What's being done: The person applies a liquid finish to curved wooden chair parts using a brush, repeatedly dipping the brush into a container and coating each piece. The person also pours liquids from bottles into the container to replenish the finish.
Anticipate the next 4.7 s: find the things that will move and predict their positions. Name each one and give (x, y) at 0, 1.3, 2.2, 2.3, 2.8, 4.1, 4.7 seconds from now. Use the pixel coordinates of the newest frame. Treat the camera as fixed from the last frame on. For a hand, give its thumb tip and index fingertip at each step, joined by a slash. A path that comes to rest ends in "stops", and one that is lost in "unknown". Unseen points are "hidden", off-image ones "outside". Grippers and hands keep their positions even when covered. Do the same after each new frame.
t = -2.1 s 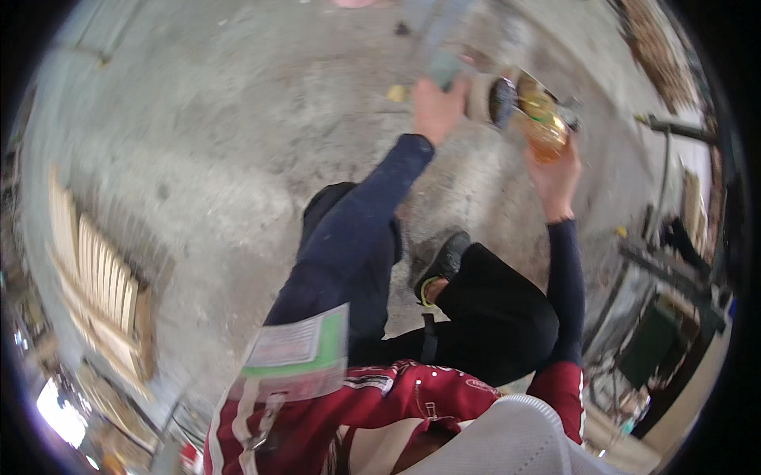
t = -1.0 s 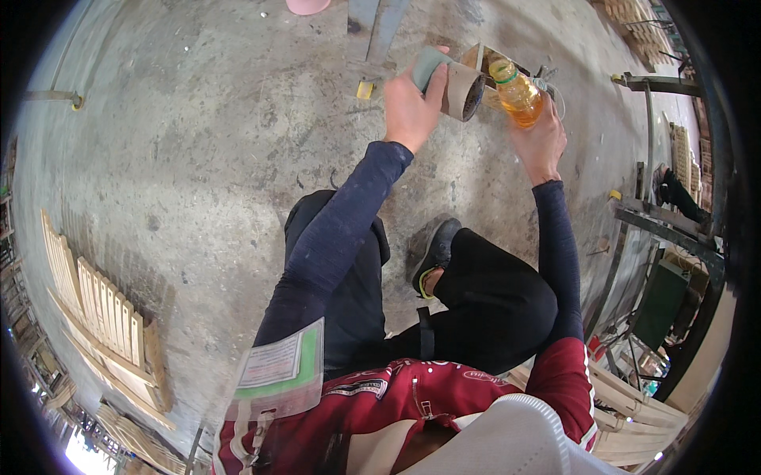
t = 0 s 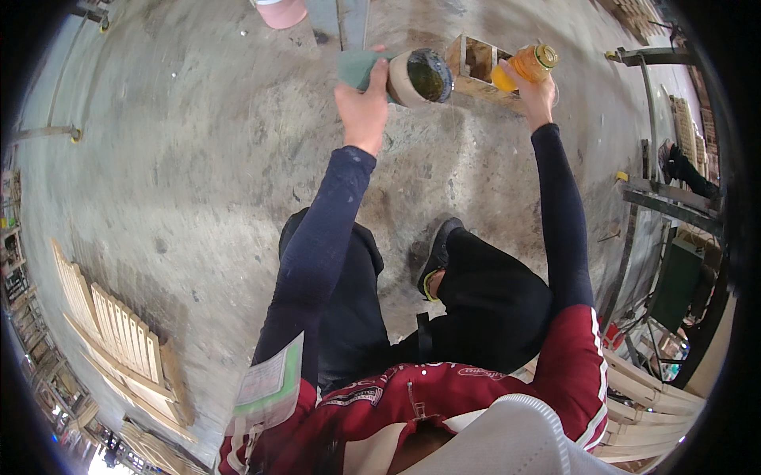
round mixing cup with green tab: (416, 77) (430, 96) (464, 98) (464, 98) (459, 96) (452, 90) (445, 80)
plastic bottle of amber liquid: (524, 68) (489, 59) stops
clear plastic bottle with green neck ring: hidden (526, 80) (549, 66) (547, 65) (541, 67) (528, 84) (512, 97)
left hand: (384, 62)/(385, 49) (402, 78)/(402, 68) (435, 73)/(442, 65) (434, 72)/(442, 65) (429, 73)/(436, 63) (421, 70)/(423, 60) (409, 68)/(412, 58)
right hand: (502, 64)/(522, 61) (504, 75)/(537, 81) (540, 72)/(565, 55) (539, 72)/(565, 53) (529, 73)/(568, 54) (516, 89)/(554, 67) (497, 111)/(533, 90)

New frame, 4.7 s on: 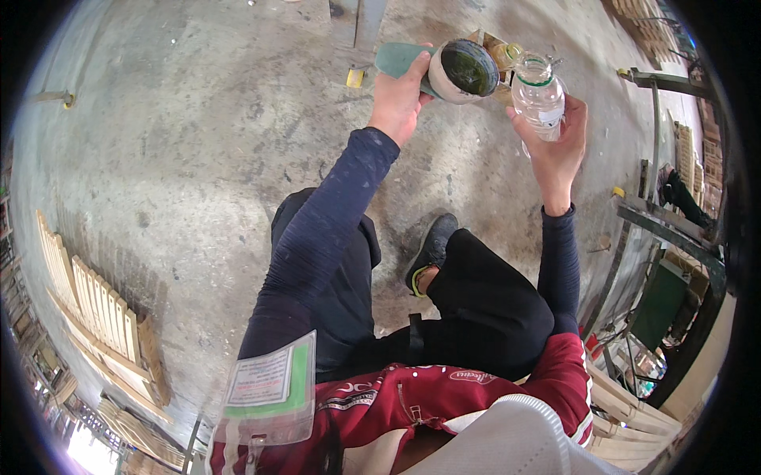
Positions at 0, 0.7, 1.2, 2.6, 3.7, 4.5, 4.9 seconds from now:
round mixing cup with green tab: (460, 71) (459, 72) (459, 70) (461, 75) (523, 191) (566, 256) (563, 264)
clear plastic bottle with green neck ring: (539, 100) (523, 96) (527, 97) (525, 81) (540, 79) stops
left hand: (424, 54)/(428, 45) (429, 51)/(429, 36) (427, 51)/(427, 37) (407, 52)/(419, 48) (497, 142)/(494, 146) (539, 242)/(533, 231) (524, 231)/(522, 225)
right hand: (512, 111)/(551, 95) (509, 109)/(540, 94) (512, 110)/(545, 97) (507, 84)/(531, 87) (476, 318)/(476, 320) (481, 293)/(479, 300) (476, 293)/(476, 298)

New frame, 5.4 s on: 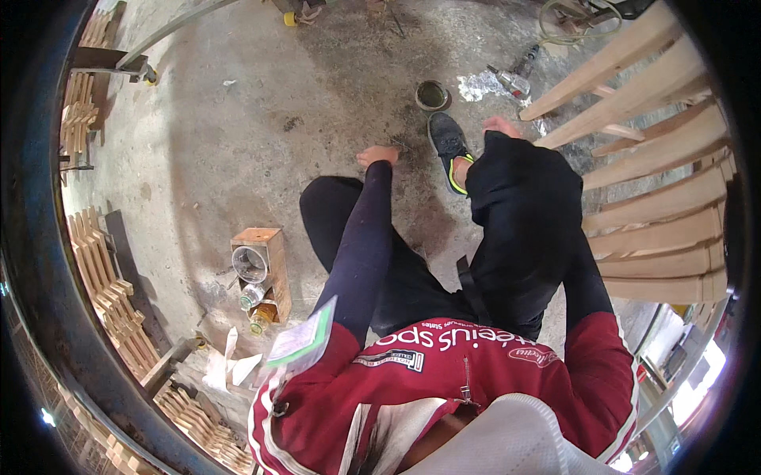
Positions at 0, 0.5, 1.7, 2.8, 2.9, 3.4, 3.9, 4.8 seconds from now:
thin metal mixing rod: (396, 21) (396, 21) (392, 87) (432, 102) (433, 101) (439, 102) (441, 104) hidden
gray and red pneumatic drill: (514, 82) (514, 82) (483, 82) (513, 132) (506, 129) (485, 114) (475, 115) (460, 97)
left hand: (393, 151)/(368, 151) (365, 131)/(356, 133) (390, 101)/(399, 108) (437, 111)/(442, 119) (436, 106)/(443, 114) (435, 97)/(444, 101) (434, 97)/(443, 101) (434, 90)/(444, 96)
right hand: (482, 135)/(482, 125) (471, 112)/(471, 110) (495, 89)/(480, 80) (508, 150)/(504, 118) (502, 157)/(500, 128) (487, 147)/(489, 125) (481, 146)/(480, 120) (475, 132)/(473, 102)

